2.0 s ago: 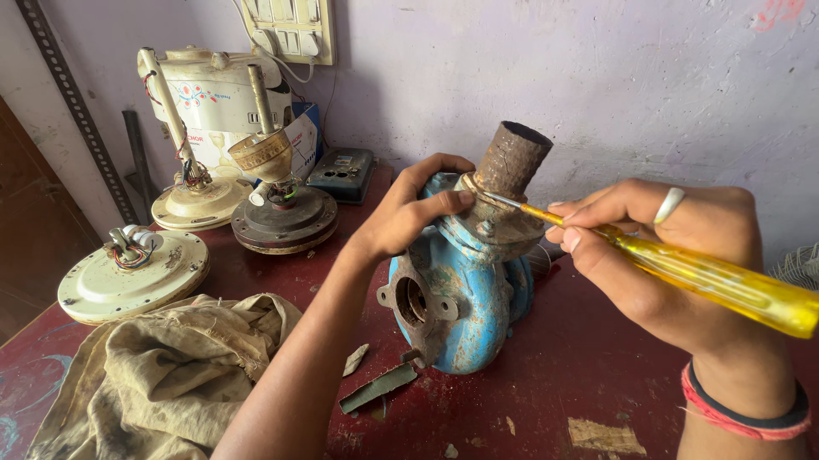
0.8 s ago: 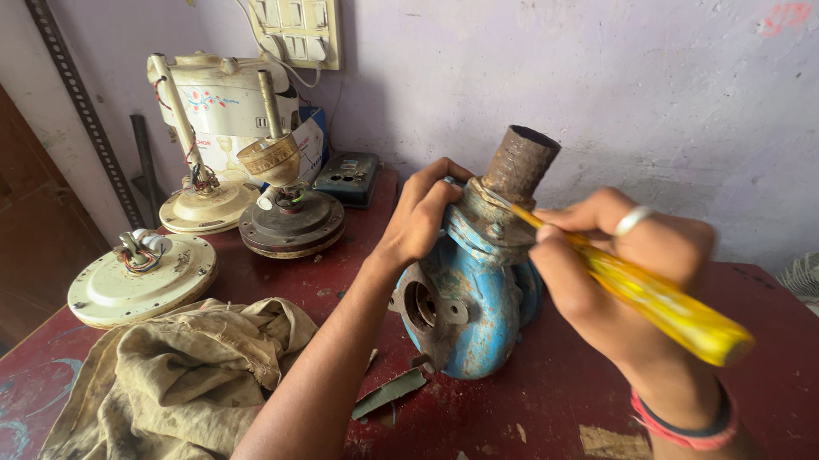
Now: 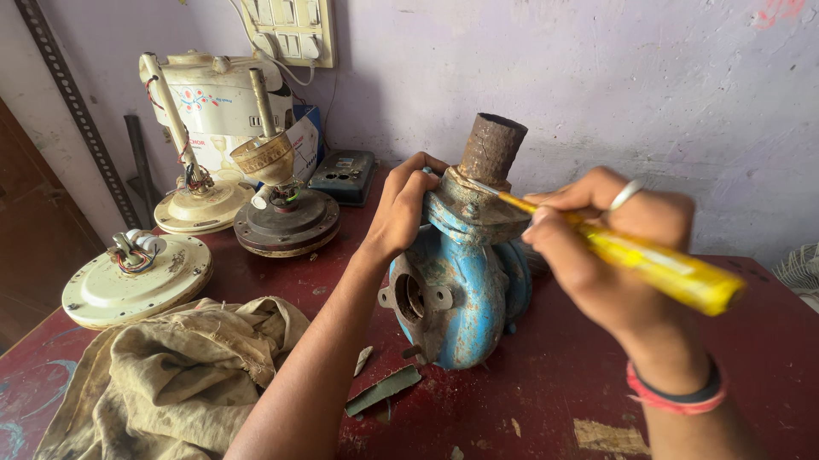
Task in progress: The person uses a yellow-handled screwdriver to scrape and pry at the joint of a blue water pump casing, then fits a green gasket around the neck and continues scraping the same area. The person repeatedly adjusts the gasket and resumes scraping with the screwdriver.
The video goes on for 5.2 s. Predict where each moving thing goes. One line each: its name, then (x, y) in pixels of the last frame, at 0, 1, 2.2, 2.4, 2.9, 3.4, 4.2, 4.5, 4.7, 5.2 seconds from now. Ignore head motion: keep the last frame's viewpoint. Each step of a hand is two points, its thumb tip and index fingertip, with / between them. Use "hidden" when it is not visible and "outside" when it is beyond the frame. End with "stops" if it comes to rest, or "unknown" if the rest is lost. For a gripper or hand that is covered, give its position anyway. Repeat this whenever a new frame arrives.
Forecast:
yellow-handled screwdriver: (601, 243) (592, 224) (600, 255) (576, 261) (588, 267) (580, 264) (578, 272) (584, 270) (623, 258) (654, 194)
left hand: (429, 177)/(448, 177) (426, 175)/(443, 174) (440, 180)/(454, 179) (440, 180)/(454, 178) (440, 180)/(453, 178) (447, 186)/(459, 184) (448, 188)/(460, 183) (448, 186)/(459, 184) (444, 185)/(456, 182) (437, 179)/(450, 179)
right hand: (553, 216)/(553, 220) (525, 199)/(525, 198) (522, 204)/(540, 216) (518, 206)/(534, 219) (520, 210)/(535, 217) (519, 213)/(534, 219) (503, 202)/(518, 211) (522, 216)/(536, 223) (544, 217)/(557, 226) (567, 177)/(581, 192)

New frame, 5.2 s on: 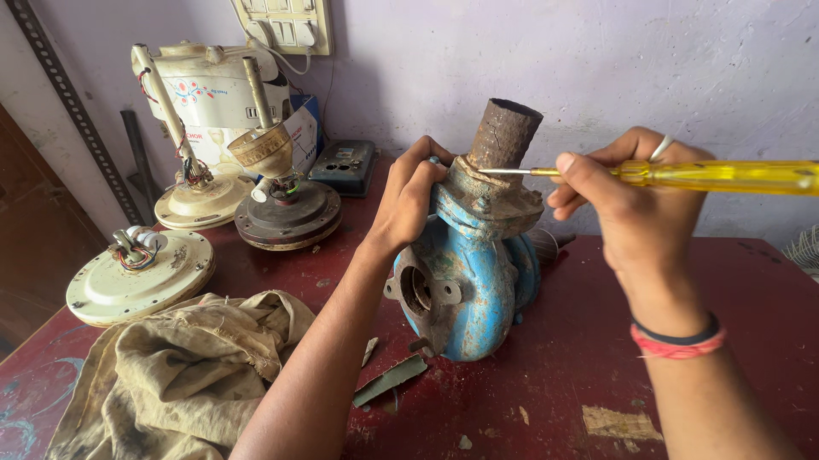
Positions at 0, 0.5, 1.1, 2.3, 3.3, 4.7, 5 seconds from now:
yellow-handled screwdriver: (659, 175) (622, 204) (654, 203) (625, 188) (645, 172) (669, 171) (667, 179)
left hand: (435, 167)/(448, 167) (436, 169)/(448, 169) (434, 170)/(448, 169) (427, 164)/(456, 137) (435, 174)/(471, 137) stops
right hand: (568, 160)/(583, 175) (549, 158)/(559, 186) (571, 159)/(578, 190) (540, 180)/(553, 176) (583, 176)/(597, 178) (596, 173)/(608, 180) (575, 175)/(591, 184)

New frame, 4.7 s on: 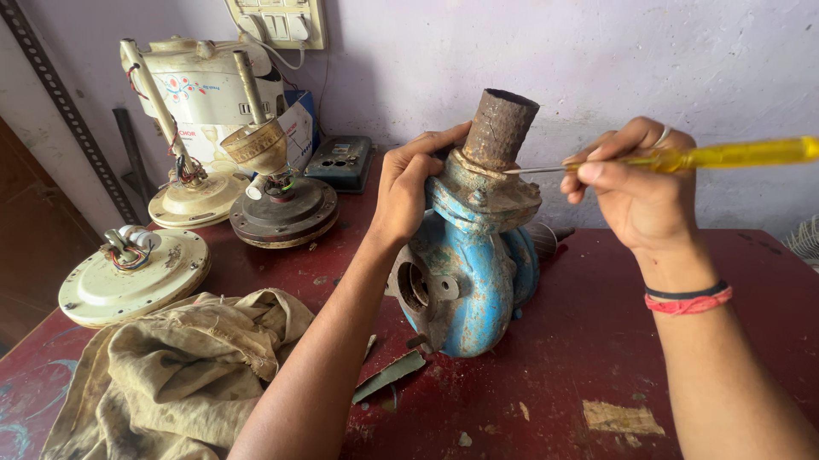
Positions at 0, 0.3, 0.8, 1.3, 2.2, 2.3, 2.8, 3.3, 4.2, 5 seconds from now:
yellow-handled screwdriver: (672, 161) (670, 168) (651, 205) (607, 230) (635, 245) (640, 230) (668, 205) (602, 243) (577, 231) (569, 227)
right hand: (596, 164)/(609, 171) (575, 166)/(591, 175) (541, 172)/(552, 182) (516, 181)/(529, 194) (532, 188)/(543, 197) (534, 186)/(544, 197) (562, 171)/(567, 177) (515, 190)/(524, 184) (486, 177)/(493, 179) (492, 181)/(496, 180)

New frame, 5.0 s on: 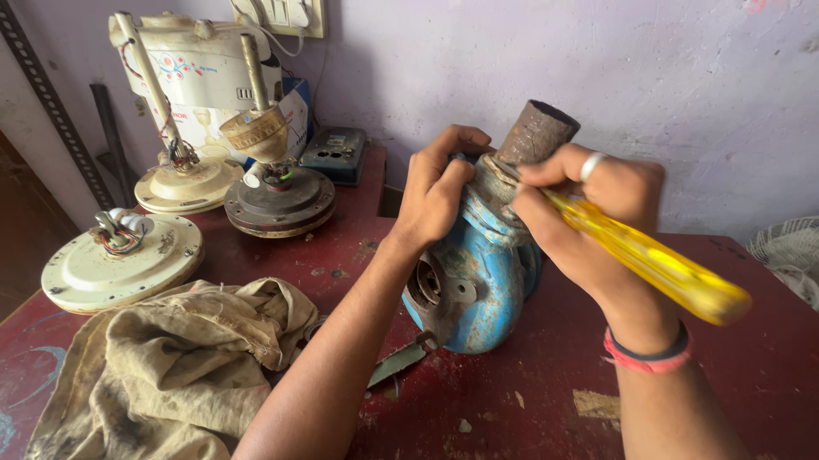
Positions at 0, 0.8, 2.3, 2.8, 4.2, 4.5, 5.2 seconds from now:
yellow-handled screwdriver: (604, 230) (621, 245) (635, 263) (652, 244) (606, 264) (631, 248) (654, 241)
left hand: (467, 169)/(486, 143) (468, 170)/(487, 141) (460, 165)/(481, 142) (450, 148)/(476, 143) (463, 156)/(488, 147) (458, 151)/(485, 146) (455, 152)/(482, 146)
right hand: (530, 183)/(534, 183) (538, 182)/(543, 186) (544, 203)/(552, 205) (528, 210)/(531, 205) (520, 215)/(526, 210) (526, 209)/(527, 207) (548, 215)/(550, 210)

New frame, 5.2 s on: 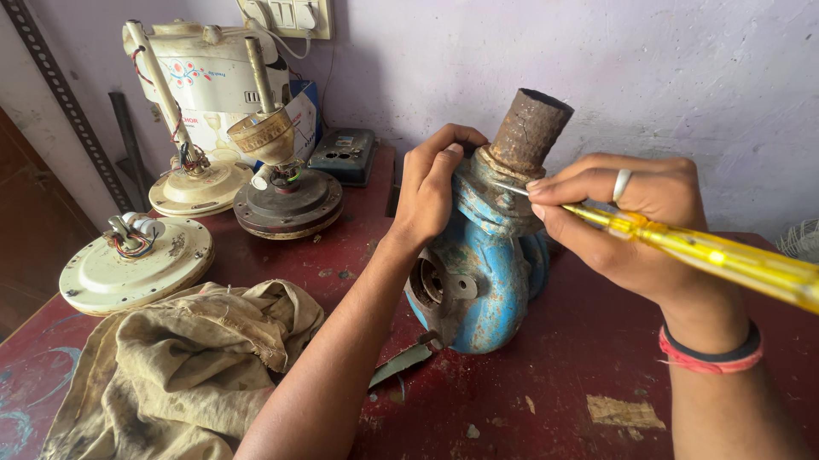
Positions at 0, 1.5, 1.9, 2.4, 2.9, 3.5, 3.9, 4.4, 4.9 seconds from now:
yellow-handled screwdriver: (655, 235) (690, 145) (661, 119) (672, 130) (693, 136) (667, 106) (699, 135) (692, 137) (703, 144)
right hand: (545, 210)/(547, 205) (573, 130)/(566, 141) (564, 153)/(552, 169) (591, 148)/(582, 162) (585, 142)/(574, 156) (570, 143)/(557, 160) (577, 141)/(561, 160) stops

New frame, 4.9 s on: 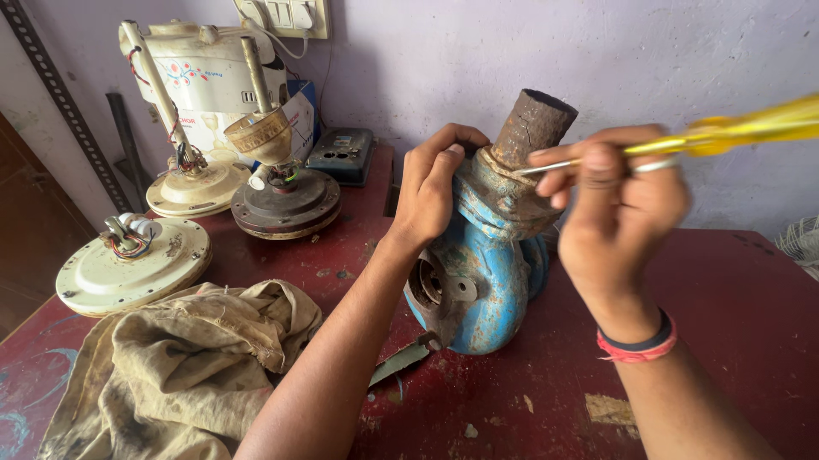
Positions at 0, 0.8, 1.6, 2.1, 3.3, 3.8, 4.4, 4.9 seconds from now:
yellow-handled screwdriver: (704, 138) (658, 112) (662, 110) (681, 138) (676, 136) (675, 130) (621, 118) (639, 234)
right hand: (576, 137)/(557, 158) (567, 140)/(554, 159) (584, 129)/(565, 144) (578, 140)/(562, 158) (550, 133)/(538, 149) (548, 137)/(539, 152) (533, 142)/(523, 156) (530, 204)/(529, 196)

